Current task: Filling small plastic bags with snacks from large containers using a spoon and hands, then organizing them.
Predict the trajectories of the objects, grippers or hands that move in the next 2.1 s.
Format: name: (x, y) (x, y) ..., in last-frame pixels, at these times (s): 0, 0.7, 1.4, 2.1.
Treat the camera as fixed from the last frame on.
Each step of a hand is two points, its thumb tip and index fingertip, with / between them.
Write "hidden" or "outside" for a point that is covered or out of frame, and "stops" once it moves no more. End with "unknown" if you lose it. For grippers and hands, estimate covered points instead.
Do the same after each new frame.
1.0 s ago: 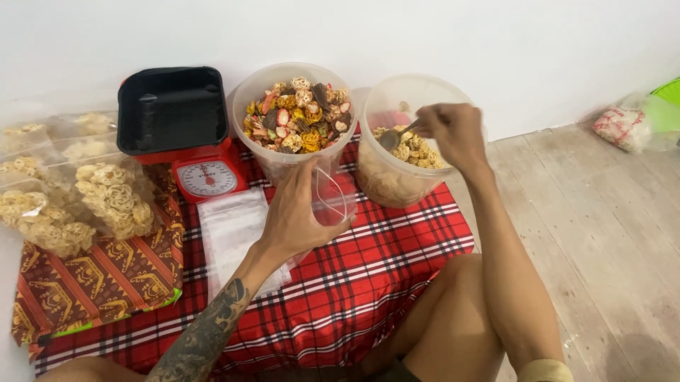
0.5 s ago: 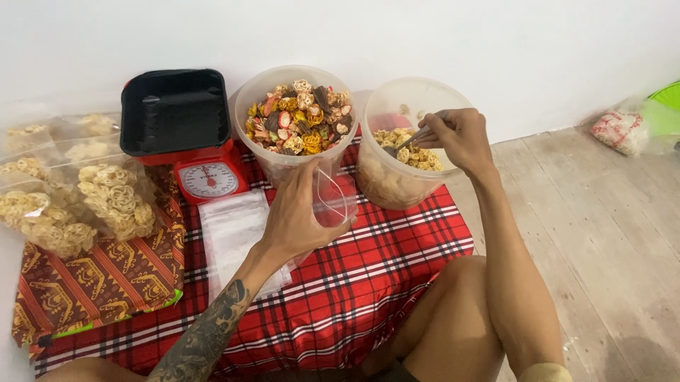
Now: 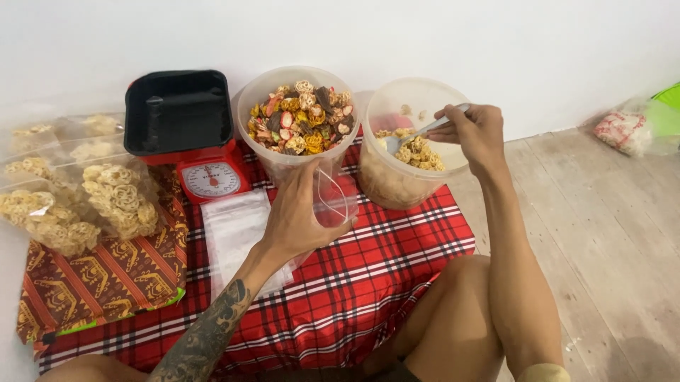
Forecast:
metal spoon: (414, 134) (407, 139) (328, 182) (319, 186)
small clear zip bag: (334, 204) (332, 203) (325, 201) (320, 202)
left hand: (353, 224)/(324, 159) (354, 222)/(323, 157) (338, 224)/(322, 150) (334, 226)/(323, 148)
right hand: (450, 110)/(439, 117) (447, 108)/(437, 117) (340, 183)/(331, 198) (330, 191)/(320, 199)

